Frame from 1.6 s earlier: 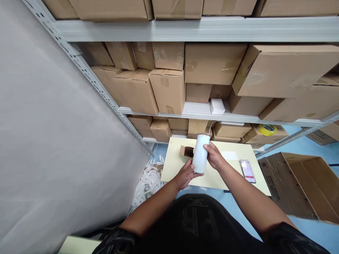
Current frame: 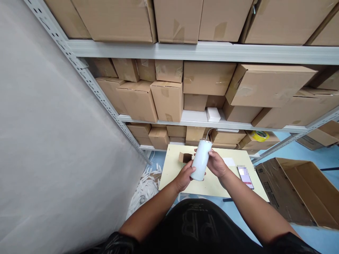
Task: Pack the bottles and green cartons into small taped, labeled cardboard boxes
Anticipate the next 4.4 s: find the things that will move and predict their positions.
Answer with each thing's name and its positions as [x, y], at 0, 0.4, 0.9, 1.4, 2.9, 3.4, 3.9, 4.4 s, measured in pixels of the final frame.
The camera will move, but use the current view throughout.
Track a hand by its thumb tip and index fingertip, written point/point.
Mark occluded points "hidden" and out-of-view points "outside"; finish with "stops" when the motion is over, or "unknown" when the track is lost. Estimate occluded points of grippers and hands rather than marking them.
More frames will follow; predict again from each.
pale blue bottle: [201, 160] [198, 159] [200, 156] [201, 156] [192, 146] [190, 156] [189, 160] [189, 159]
left hand: [196, 167]/[199, 162] [200, 169]/[198, 158] [200, 165]/[199, 158] [200, 165]/[200, 158] [185, 163]/[184, 155] stops
right hand: [207, 151]/[201, 150] [201, 151]/[199, 147] [203, 148]/[200, 146] [201, 150]/[201, 146] [193, 145]/[197, 137] [190, 162]/[189, 152] [191, 166]/[187, 157] [196, 164]/[194, 157]

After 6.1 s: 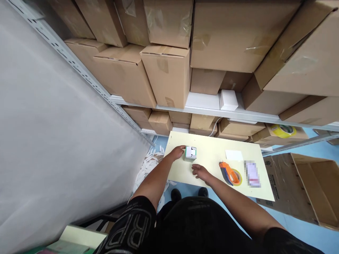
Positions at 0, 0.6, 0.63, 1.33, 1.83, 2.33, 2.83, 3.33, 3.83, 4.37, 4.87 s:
green and white bottle carton: [190, 153] [190, 155] [190, 155] [180, 137] [181, 135] [181, 135] [181, 135] [181, 135] [181, 135] [181, 135] hidden
left hand: [184, 151]/[188, 147] [186, 164]/[185, 156] [186, 164]/[185, 155] [178, 143]/[178, 136] [172, 153]/[172, 150] [174, 170]/[173, 169] [184, 180]/[181, 178] [171, 214]/[168, 212] outside outside outside
right hand: [194, 170]/[192, 165] [193, 164]/[192, 158] [193, 165]/[191, 158] unknown

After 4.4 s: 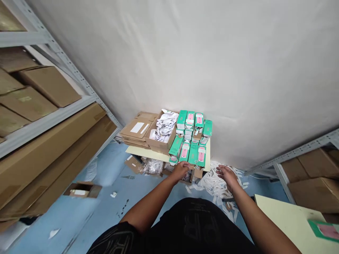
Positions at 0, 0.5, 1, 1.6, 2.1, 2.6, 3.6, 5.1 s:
small cardboard box with white labels: [139, 126] [139, 126] [139, 126] [139, 126] [139, 127] [139, 128] [135, 131] outside
left hand: [189, 168]/[190, 166] [188, 161]/[186, 159] [163, 155]/[162, 153] [121, 142]/[122, 140] [123, 134]/[123, 131] [123, 133]/[122, 133] [110, 131]/[119, 129] [249, 248]/[251, 230]
right hand: [219, 168]/[218, 167] [210, 154]/[209, 154] [189, 143]/[189, 143] [142, 131]/[145, 130] [137, 128]/[139, 128] [139, 124]/[141, 125] [143, 128]/[146, 128] outside

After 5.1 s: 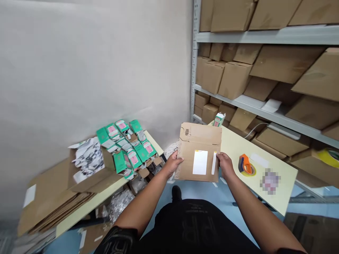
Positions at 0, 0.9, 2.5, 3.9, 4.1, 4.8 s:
small cardboard box with white labels: [199, 152] [213, 127] [228, 127] stops
left hand: [185, 159]/[185, 152] [206, 123]/[210, 117] [221, 124]/[221, 123] [219, 126]/[222, 127] [222, 127]/[225, 128] [222, 129]/[225, 129]
right hand: [217, 154]/[216, 155] [229, 135]/[229, 134] [243, 137]/[240, 140] [235, 140]/[239, 140] [235, 139]/[237, 139] [239, 160]/[241, 161]

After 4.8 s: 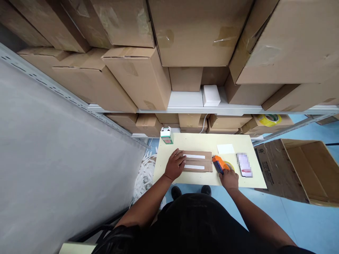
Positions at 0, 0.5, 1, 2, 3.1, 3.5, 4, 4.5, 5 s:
small cardboard box with white labels: [194, 162] [193, 163] [192, 169] [192, 169] [197, 165] [196, 167] [197, 166] [198, 162] [197, 162]
orange and blue tape dispenser: [221, 167] [211, 160] [198, 159] [198, 162] [194, 165] [195, 165] [200, 164] [241, 165] [232, 171]
left hand: [185, 161]/[188, 158] [184, 162]/[187, 160] [184, 156]/[187, 157] [187, 161]/[187, 159] [177, 159]/[179, 159] [182, 163]/[177, 149] [186, 174]/[186, 152] stops
right hand: [220, 173]/[221, 171] [214, 159]/[221, 166] [199, 156]/[211, 161] [199, 159]/[209, 163] [193, 158]/[203, 164] [193, 158]/[203, 164] [196, 158]/[207, 163] [237, 160]/[248, 167] [224, 161]/[233, 165]

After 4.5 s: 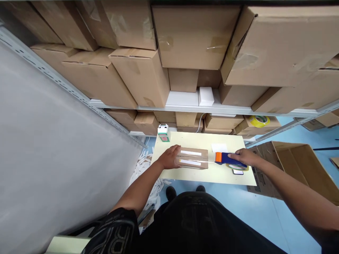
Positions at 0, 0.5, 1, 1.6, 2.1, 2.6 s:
orange and blue tape dispenser: [231, 160] [224, 167] [215, 159] [217, 162] stops
left hand: [180, 168]/[182, 147] [180, 167]/[182, 146] [179, 156]/[175, 145] unknown
right hand: [227, 155]/[237, 162] [217, 158]/[225, 162] [211, 162]/[214, 164] [209, 149]/[205, 155] [206, 155]/[203, 160] [207, 156]/[205, 155]

